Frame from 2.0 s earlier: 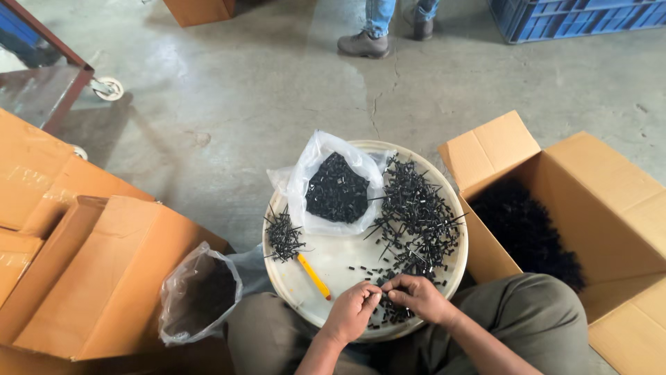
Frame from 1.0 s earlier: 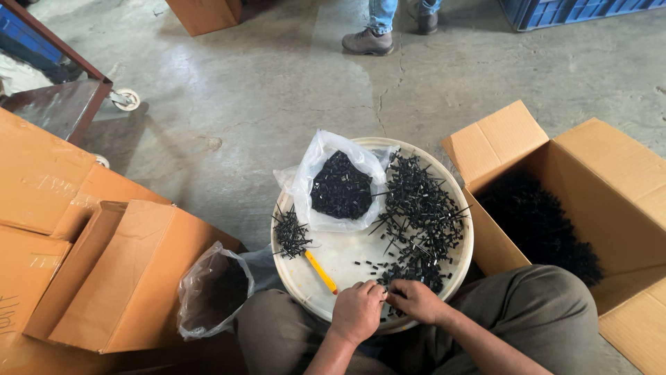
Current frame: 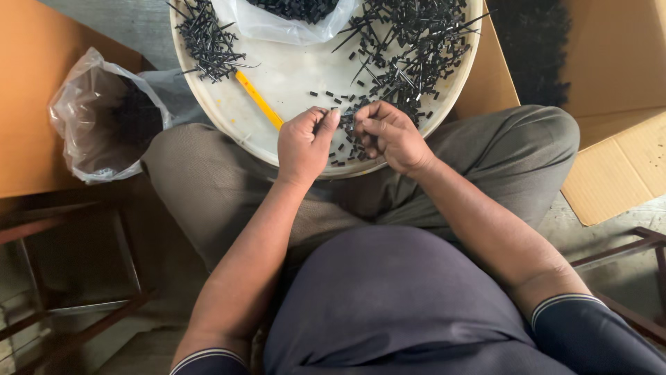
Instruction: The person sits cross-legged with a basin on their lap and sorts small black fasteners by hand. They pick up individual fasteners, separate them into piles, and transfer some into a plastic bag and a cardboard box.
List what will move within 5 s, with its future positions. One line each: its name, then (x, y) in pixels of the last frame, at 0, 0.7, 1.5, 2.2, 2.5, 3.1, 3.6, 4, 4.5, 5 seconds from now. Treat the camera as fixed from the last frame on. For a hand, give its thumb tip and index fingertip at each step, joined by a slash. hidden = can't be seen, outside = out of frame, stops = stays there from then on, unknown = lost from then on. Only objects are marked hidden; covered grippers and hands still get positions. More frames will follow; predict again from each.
bunch of black plastic fasteners: hidden hidden (308, 105) (330, 109) (327, 131) (339, 124) (345, 135) hidden hidden hidden
left hand: (337, 112)/(330, 127) (351, 123)/(343, 126) (292, 95)/(301, 98) (317, 99)/(319, 96) (329, 99)/(330, 97) (357, 127)/(350, 108) (366, 131)/(359, 127) (364, 132)/(360, 130) (352, 122)/(350, 116) (348, 109)/(343, 119)
right hand: (366, 120)/(362, 115) (372, 108)/(369, 117) (364, 144)/(366, 136) (407, 96)/(416, 92) (410, 95)/(412, 102) (379, 124)/(384, 124) (372, 137)/(378, 139) (371, 131)/(371, 125) (387, 107)/(384, 117) (356, 129)/(369, 128)

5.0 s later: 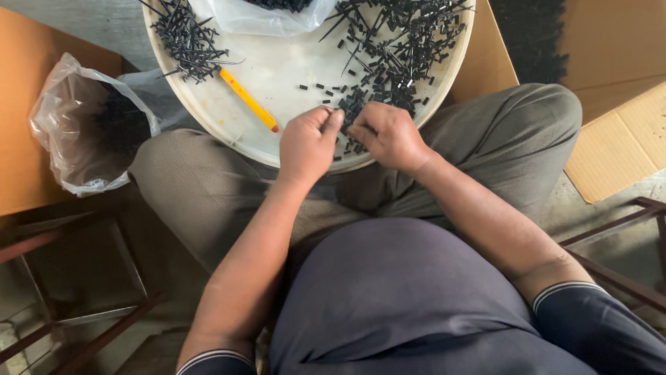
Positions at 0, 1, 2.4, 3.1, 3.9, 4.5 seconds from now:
bunch of black plastic fasteners: hidden hidden (283, 70) (294, 118) (323, 116) (322, 106)
left hand: (341, 112)/(336, 123) (363, 129)/(353, 132) (260, 55)/(257, 52) (292, 87)/(298, 79) (339, 100)/(339, 104) (330, 91)/(339, 99)
right hand: (350, 132)/(364, 130) (361, 108)/(368, 124) (433, 63)/(439, 56) (369, 84)/(364, 81) (373, 97)/(372, 83) (377, 109)/(375, 92)

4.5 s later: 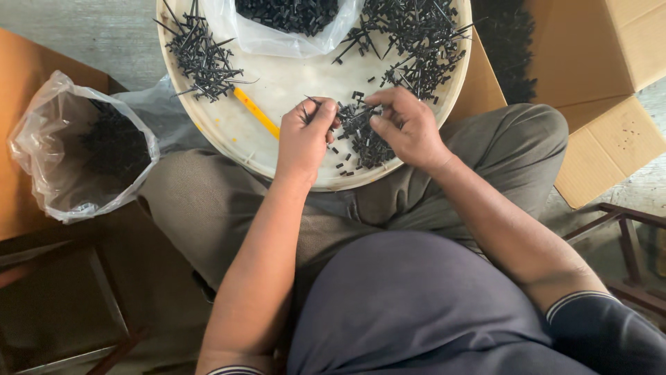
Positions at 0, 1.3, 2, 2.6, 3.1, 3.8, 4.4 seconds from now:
bunch of black plastic fasteners: (324, 116) (333, 129) (325, 127) (319, 125) (325, 124) hidden hidden
left hand: (333, 101)/(340, 109) (355, 113)/(352, 114) (353, 115)/(347, 118) (341, 109)/(341, 130) (350, 104)/(344, 110) (366, 121)/(359, 127) (357, 119)/(349, 124)
right hand: (376, 119)/(374, 102) (378, 120)/(374, 106) (366, 119)/(369, 118) (372, 127)/(377, 116) (354, 142)/(361, 124) (369, 123)/(370, 120) (361, 130)/(364, 137)

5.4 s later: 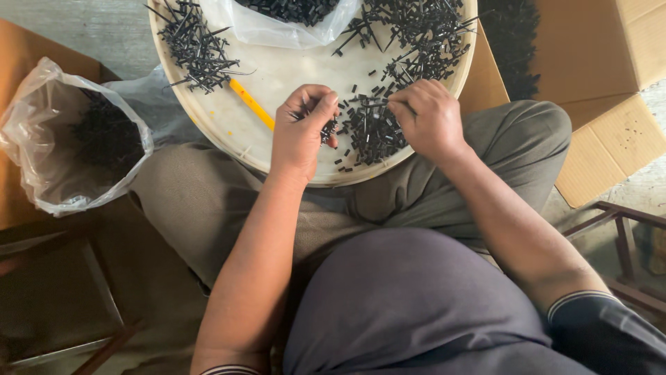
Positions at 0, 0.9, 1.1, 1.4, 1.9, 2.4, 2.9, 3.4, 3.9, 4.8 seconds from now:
bunch of black plastic fasteners: (321, 123) (348, 135) (329, 124) (333, 130) (337, 123) (340, 116) (333, 118) (326, 121) (343, 140) (330, 136)
left hand: (332, 96)/(333, 97) (366, 127)/(361, 121) (354, 109)/(350, 110) (360, 116)/(355, 118) (354, 114)/(349, 115) (358, 108)/(351, 126) (376, 115)/(363, 123) (352, 109)/(350, 112) (366, 129)/(363, 124) (363, 121)/(358, 119)
right hand: (392, 105)/(396, 102) (364, 122)/(371, 114) (380, 103)/(380, 92) (373, 125)/(376, 116) (380, 113)/(374, 118) (377, 136)/(381, 136) (373, 122)/(373, 128) (393, 107)/(392, 107) (375, 120)/(367, 124) (382, 119)/(375, 125)

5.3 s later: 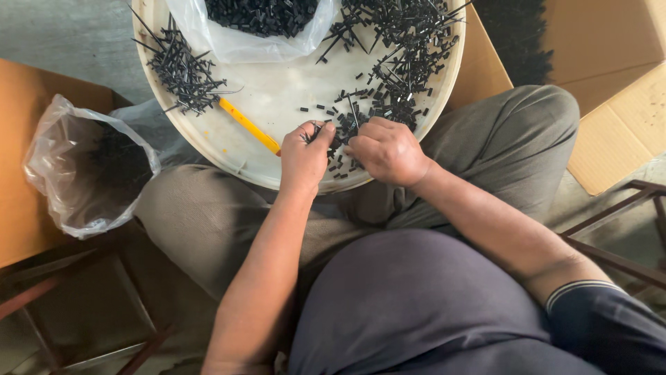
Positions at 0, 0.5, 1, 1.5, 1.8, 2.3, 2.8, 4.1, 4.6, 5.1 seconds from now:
bunch of black plastic fasteners: (314, 134) (284, 124) (250, 113) hidden hidden hidden hidden hidden hidden hidden
left hand: (331, 121)/(335, 130) (343, 119)/(336, 126) (247, 93)/(255, 99) (131, 23)/(135, 48) (200, 60)/(177, 54) (324, 112)/(319, 107) (355, 129)/(355, 141) unknown
right hand: (348, 152)/(356, 149) (361, 141)/(368, 137) (374, 146)/(377, 139) (364, 160)/(365, 152) (357, 165)/(353, 157) (346, 162)/(343, 153) (319, 175)/(308, 162) unknown

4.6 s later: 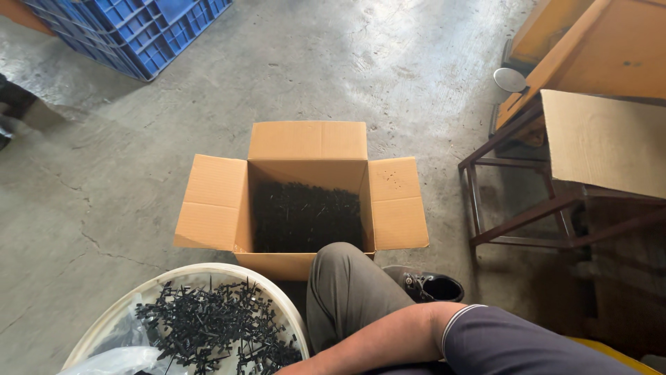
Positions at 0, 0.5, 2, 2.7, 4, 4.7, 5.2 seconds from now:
small bunch of black plastic fasteners: hidden hidden (277, 374) outside hidden outside outside
left hand: (243, 323)/(242, 315) (249, 362)/(259, 365) (263, 363)/outside (261, 362)/(261, 358) (256, 370)/(249, 374) (267, 363)/(267, 368) outside

